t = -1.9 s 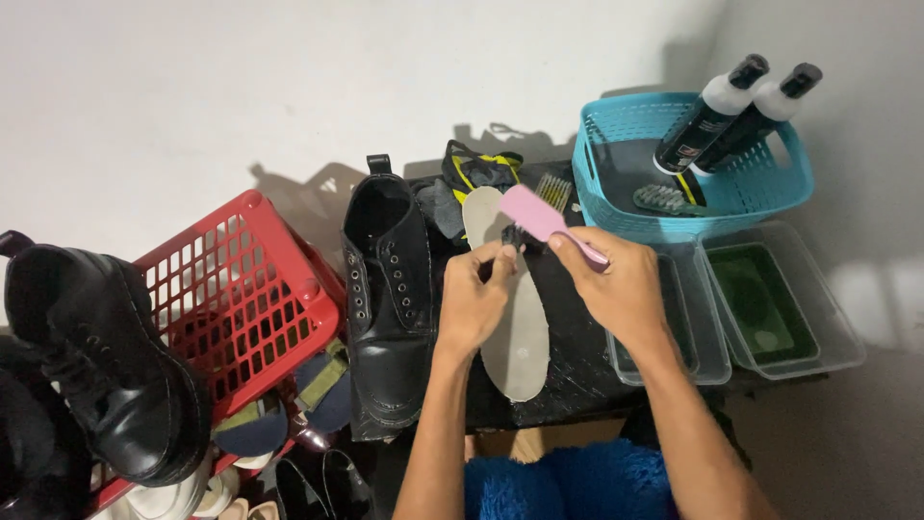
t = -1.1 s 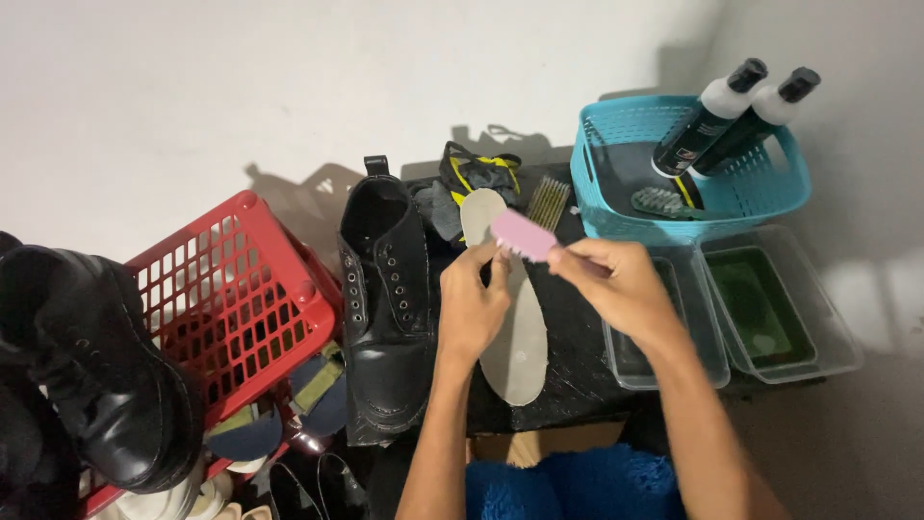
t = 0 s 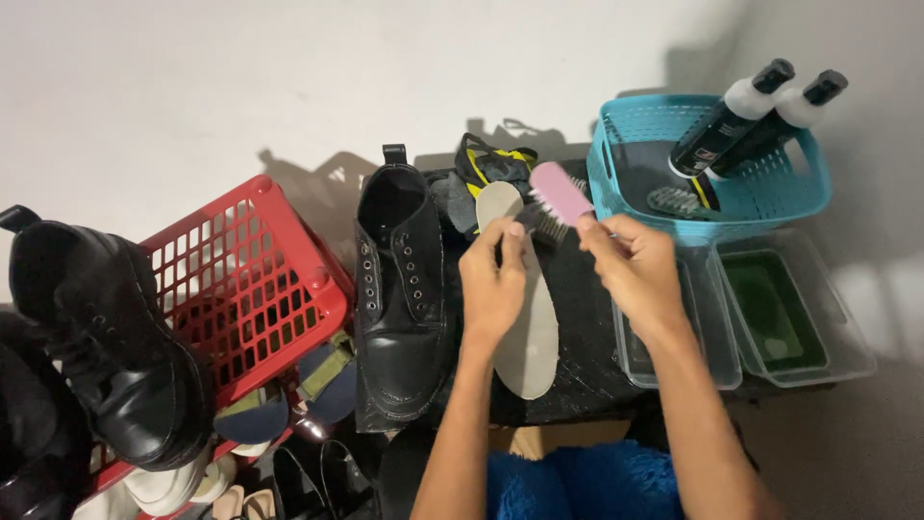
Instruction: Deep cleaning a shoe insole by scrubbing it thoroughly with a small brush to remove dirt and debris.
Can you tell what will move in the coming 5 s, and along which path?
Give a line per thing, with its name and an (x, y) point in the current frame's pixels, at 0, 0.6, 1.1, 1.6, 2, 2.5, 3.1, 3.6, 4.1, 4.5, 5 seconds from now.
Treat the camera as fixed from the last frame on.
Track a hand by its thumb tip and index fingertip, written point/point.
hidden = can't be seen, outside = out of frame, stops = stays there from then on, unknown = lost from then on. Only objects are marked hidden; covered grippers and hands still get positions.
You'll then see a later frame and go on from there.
pink scrub brush: (572, 205) (548, 232) (569, 218) (556, 249) (629, 207) (671, 284) (678, 284) (609, 255) (565, 302) (570, 295) (572, 273)
black shoelace bundle: (505, 248) (516, 261) (523, 248) (517, 285) (512, 267) (508, 274) (517, 280) (523, 286) (514, 267) (508, 261) (518, 284)
left hand: (512, 230)/(530, 244) (505, 232)/(522, 253) (517, 228)/(528, 258) (511, 241)/(510, 261) (508, 248)/(503, 265) (514, 231)/(494, 260) (522, 250)/(521, 262) (525, 236)/(544, 249) (522, 227)/(555, 231) (517, 224)/(553, 219) (527, 232)/(565, 232)
right hand: (588, 223)/(583, 247) (560, 248)/(563, 267) (578, 239)/(591, 249) (569, 256)/(576, 273) (636, 225)/(641, 241) (695, 289)/(691, 313) (713, 283)/(719, 317) (633, 256)/(646, 291) (588, 308)/(580, 303) (591, 294)/(583, 286) (592, 275)/(586, 270)

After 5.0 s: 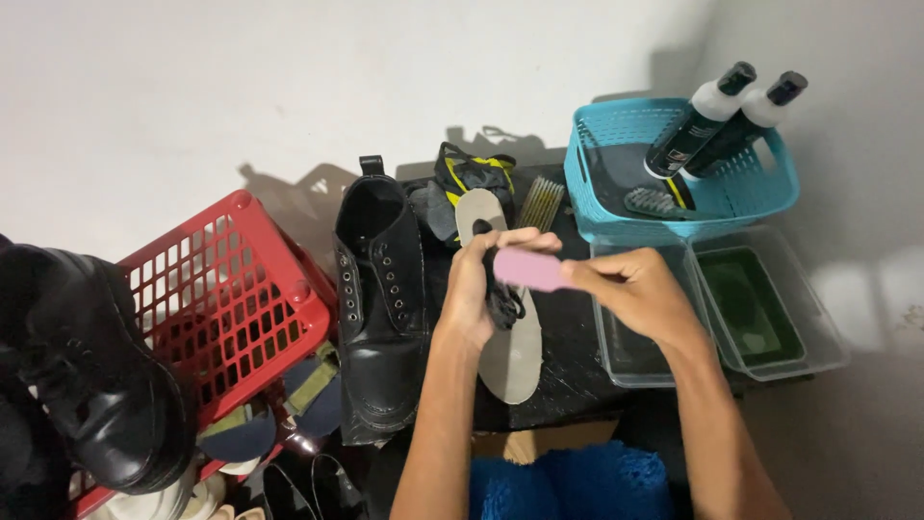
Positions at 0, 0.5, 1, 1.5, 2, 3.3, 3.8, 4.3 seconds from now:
pink scrub brush: (549, 273) (541, 312) (546, 274) (537, 287) (534, 257) (520, 250) (518, 241) (517, 235)
black shoelace bundle: (497, 286) (495, 273) (496, 291) (491, 258) (483, 274) (470, 268) stops
left hand: (502, 235)/(540, 233) (507, 234)/(547, 240) (503, 229)/(542, 238) (505, 226)/(545, 237) (486, 204)/(529, 210) (481, 202)/(520, 214) (478, 199)/(519, 210) (473, 198)/(514, 207)
right hand: (568, 274)/(562, 269) (559, 306)/(564, 325) (568, 273)/(566, 285) (554, 277)/(548, 289) (561, 261)/(548, 274) (551, 258)/(542, 274) (544, 241)/(535, 246) (543, 247)/(531, 244)

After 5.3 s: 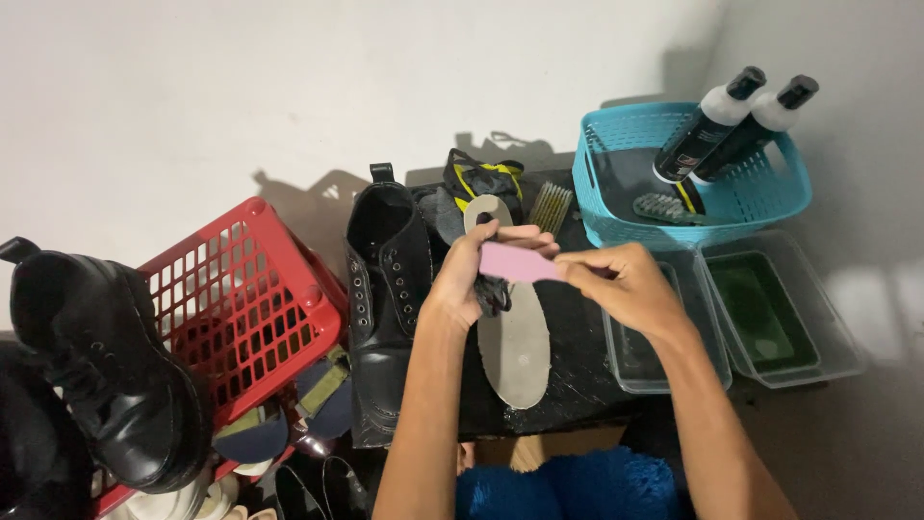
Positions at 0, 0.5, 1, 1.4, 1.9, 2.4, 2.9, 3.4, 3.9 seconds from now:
pink scrub brush: (536, 267) (536, 279) (537, 260) (535, 276) (539, 275) (534, 294) (538, 283) (542, 255) (533, 267)
black shoelace bundle: (491, 286) (488, 258) (493, 282) (488, 259) (490, 254) (484, 263) (483, 260) (491, 274) (491, 282)
right hand: (566, 272)/(553, 256) (570, 285)/(553, 268) (568, 268)/(555, 255) (561, 285)/(554, 272) (570, 279)/(561, 270) (558, 290)/(557, 280) (562, 278)/(559, 280) (564, 257)/(560, 269) (555, 267)/(547, 279)

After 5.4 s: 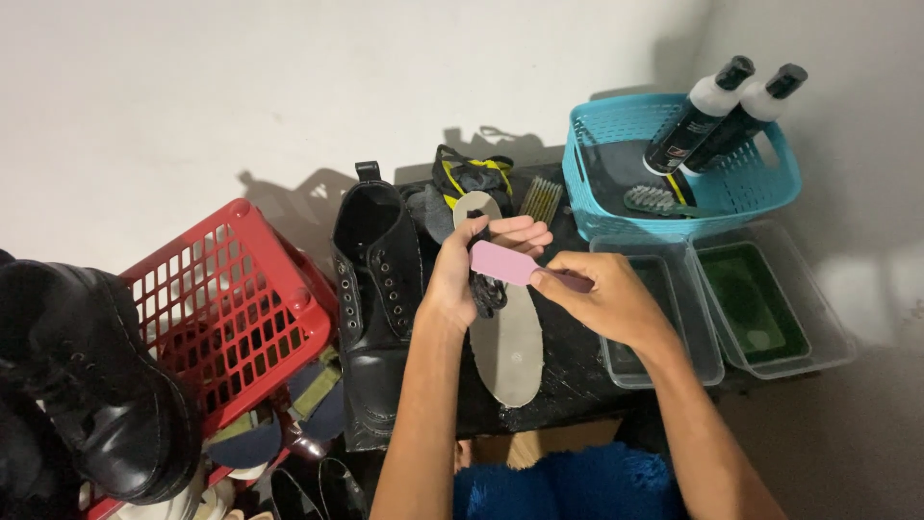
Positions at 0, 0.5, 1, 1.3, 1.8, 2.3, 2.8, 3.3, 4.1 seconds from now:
black shoelace bundle: (487, 285) (484, 283) (480, 279) (475, 256) (475, 252) (477, 278) (475, 253) (475, 253) (476, 283)
right hand: (540, 275)/(544, 296) (538, 274)/(543, 297) (540, 266)/(547, 295) (539, 273)/(551, 310) (545, 262)/(554, 301) (545, 261)/(557, 301) (545, 267)/(557, 308) (545, 271)/(561, 305) (541, 269)/(565, 303)

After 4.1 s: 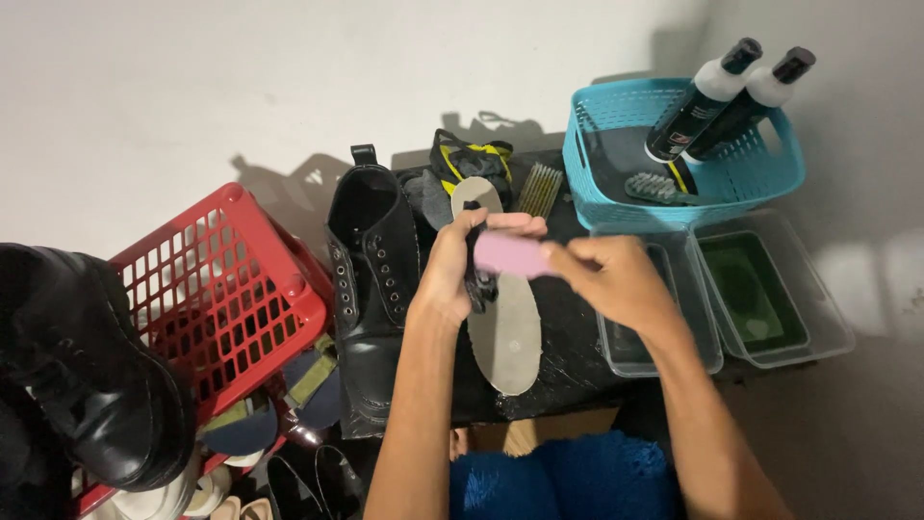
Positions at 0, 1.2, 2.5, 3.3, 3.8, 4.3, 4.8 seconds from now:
pink scrub brush: (530, 257) (526, 270) (539, 268) (523, 291) (515, 270) (529, 290) (516, 275)
black shoelace bundle: (478, 272) (477, 248) (489, 284) (479, 254) (462, 241) (464, 254) (468, 244)
left hand: (491, 210)/(532, 216) (487, 209)/(532, 216) (500, 208)/(542, 214) (492, 208)/(534, 215) (468, 200)/(512, 203) (466, 204)/(509, 204) (481, 207)/(524, 209)
right hand: (545, 258)/(569, 293) (546, 268)/(536, 273) (560, 259)/(559, 283) (544, 284)/(559, 316) (529, 276)/(528, 281) (549, 289)/(542, 299) (534, 276)/(524, 287)

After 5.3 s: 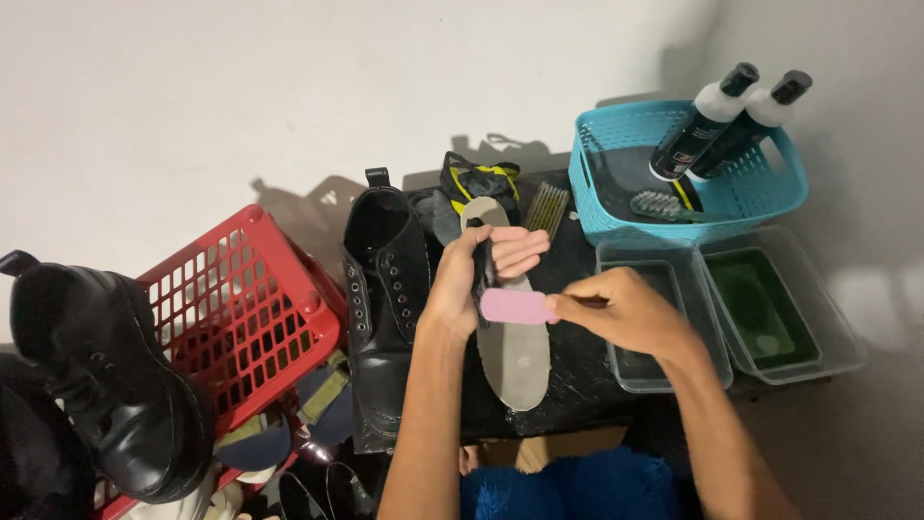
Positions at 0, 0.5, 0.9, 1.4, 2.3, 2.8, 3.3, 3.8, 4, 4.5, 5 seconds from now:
pink scrub brush: (536, 306) (534, 306) (534, 308) (534, 273) (551, 278) (536, 287) (535, 285) (528, 346) (542, 322) (542, 317) (540, 290)
right hand: (553, 301)/(557, 320) (550, 300)/(557, 329) (548, 300)/(559, 327) (556, 273)/(559, 304) (570, 276)/(580, 308) (556, 282)/(569, 317) (551, 286)/(569, 318) (537, 335)/(568, 354) (553, 318)/(584, 344) (558, 311)/(589, 339) (559, 285)/(583, 322)

